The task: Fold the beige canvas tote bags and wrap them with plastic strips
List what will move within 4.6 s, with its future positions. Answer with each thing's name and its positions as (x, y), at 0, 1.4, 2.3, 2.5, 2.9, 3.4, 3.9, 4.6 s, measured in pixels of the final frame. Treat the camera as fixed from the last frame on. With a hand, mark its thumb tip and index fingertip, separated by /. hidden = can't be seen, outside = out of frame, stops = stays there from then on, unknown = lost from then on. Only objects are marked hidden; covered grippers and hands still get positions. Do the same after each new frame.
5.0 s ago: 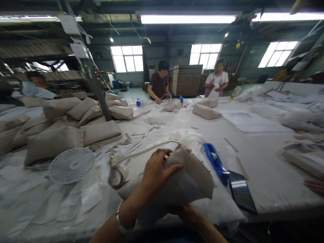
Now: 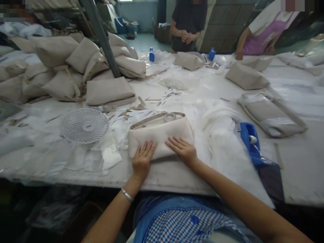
beige canvas tote bag: (160, 137) (160, 137) (163, 138) (159, 140) (162, 141) (146, 139) (154, 148) (151, 147)
left hand: (145, 157)/(156, 144) (159, 154)/(172, 146) (161, 147)/(164, 138) (158, 146)/(162, 138) (161, 150)/(161, 137) (168, 197)/(180, 190) (164, 163)/(163, 149) (165, 163)/(166, 150)
right hand: (176, 147)/(166, 144) (168, 137)/(164, 126) (171, 151)/(168, 145) (178, 154)/(173, 159) (171, 144)/(167, 142) (167, 150)/(160, 137) unknown

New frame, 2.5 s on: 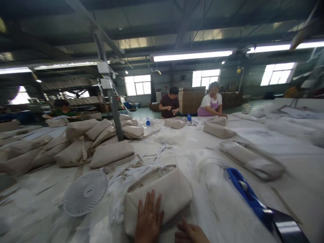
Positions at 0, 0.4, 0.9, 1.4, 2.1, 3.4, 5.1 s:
beige canvas tote bag: (158, 199) (160, 198) (145, 195) (153, 210) (149, 209) (151, 212) hidden
left hand: (157, 209)/(161, 195) (160, 211)/(159, 194) outside/(176, 242) (166, 233)/(162, 209) (167, 234)/(165, 210) (166, 232)/(165, 211) unknown
right hand: (179, 216)/(176, 229) (168, 199)/(165, 199) (165, 207)/(157, 192) unknown

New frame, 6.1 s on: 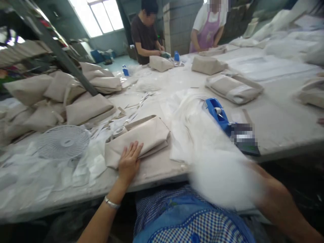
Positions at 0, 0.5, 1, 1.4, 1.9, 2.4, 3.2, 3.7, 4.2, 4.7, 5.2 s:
beige canvas tote bag: (138, 140) (135, 139) (134, 140) (133, 141) (132, 143) (128, 142) (122, 137) (119, 135) (119, 135) (121, 134) (128, 134)
white padding insert: (223, 179) (140, 158) (149, 151) (150, 148) (151, 145) (152, 141) (142, 131) (136, 129) (137, 128) (141, 130) (146, 132)
clear plastic strip: hidden hidden hidden hidden hidden hidden (150, 167) (151, 156) (165, 167) stops
left hand: (138, 156)/(142, 143) (130, 155)/(141, 143) (140, 154)/(140, 142) (141, 154)/(141, 143) (140, 155)/(144, 143) (134, 153)/(132, 141) (128, 148)/(120, 136) (123, 148)/(114, 137) (123, 146)/(115, 135) (127, 146)/(119, 135) (132, 148)/(127, 137)
right hand: (226, 174)/(217, 162) (156, 152)/(150, 150) (164, 142)/(158, 139) (162, 145)/(154, 140) (156, 154)/(156, 153) (162, 147)/(161, 140) (161, 161)/(159, 152) (156, 135)/(157, 126) (157, 118)/(154, 116) (152, 149)/(150, 138) (151, 161)/(150, 146)

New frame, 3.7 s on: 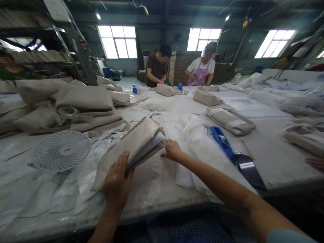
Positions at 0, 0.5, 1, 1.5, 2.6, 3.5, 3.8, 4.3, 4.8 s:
beige canvas tote bag: (131, 150) (131, 150) (133, 150) (139, 150) (141, 163) stops
white padding insert: (149, 146) (149, 145) (152, 147) (158, 150) hidden hidden hidden hidden hidden
clear plastic strip: (156, 179) (171, 194) stops
white wrapping strip: hidden hidden (155, 164) hidden hidden (156, 133) (158, 132) (158, 136) (164, 139)
left hand: (131, 166)/(127, 151) (131, 163)/(128, 150) (135, 164)/(132, 150) (139, 166)/(140, 153) (159, 179)/(168, 169) (162, 179)/(167, 169) (160, 178)/(167, 169) (157, 178)/(167, 169) (156, 178)/(167, 169)
right hand: (161, 154)/(162, 146) (163, 137)/(160, 135) (156, 170)/(154, 157) (156, 184)/(154, 166) (167, 152)/(166, 153) (161, 139)/(159, 141) (160, 134)/(155, 131) (159, 130)/(154, 132) (166, 137)/(165, 126)

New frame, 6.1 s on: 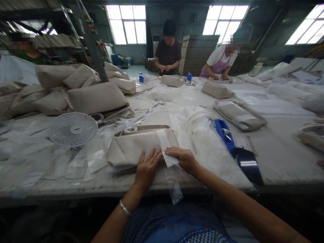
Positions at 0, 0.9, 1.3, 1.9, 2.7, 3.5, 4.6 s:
beige canvas tote bag: (142, 147) (142, 147) (133, 150) (133, 144) (137, 148) (144, 147) (144, 147)
clear plastic strip: (175, 189) (175, 189) (175, 189) (175, 189) (175, 189) (174, 176) (173, 176)
right hand: (173, 156)/(164, 153) (157, 137)/(160, 133) (150, 140)/(156, 137) (135, 139)/(144, 140) (137, 137)/(134, 135) (174, 169)/(170, 170) (175, 181)/(169, 173)

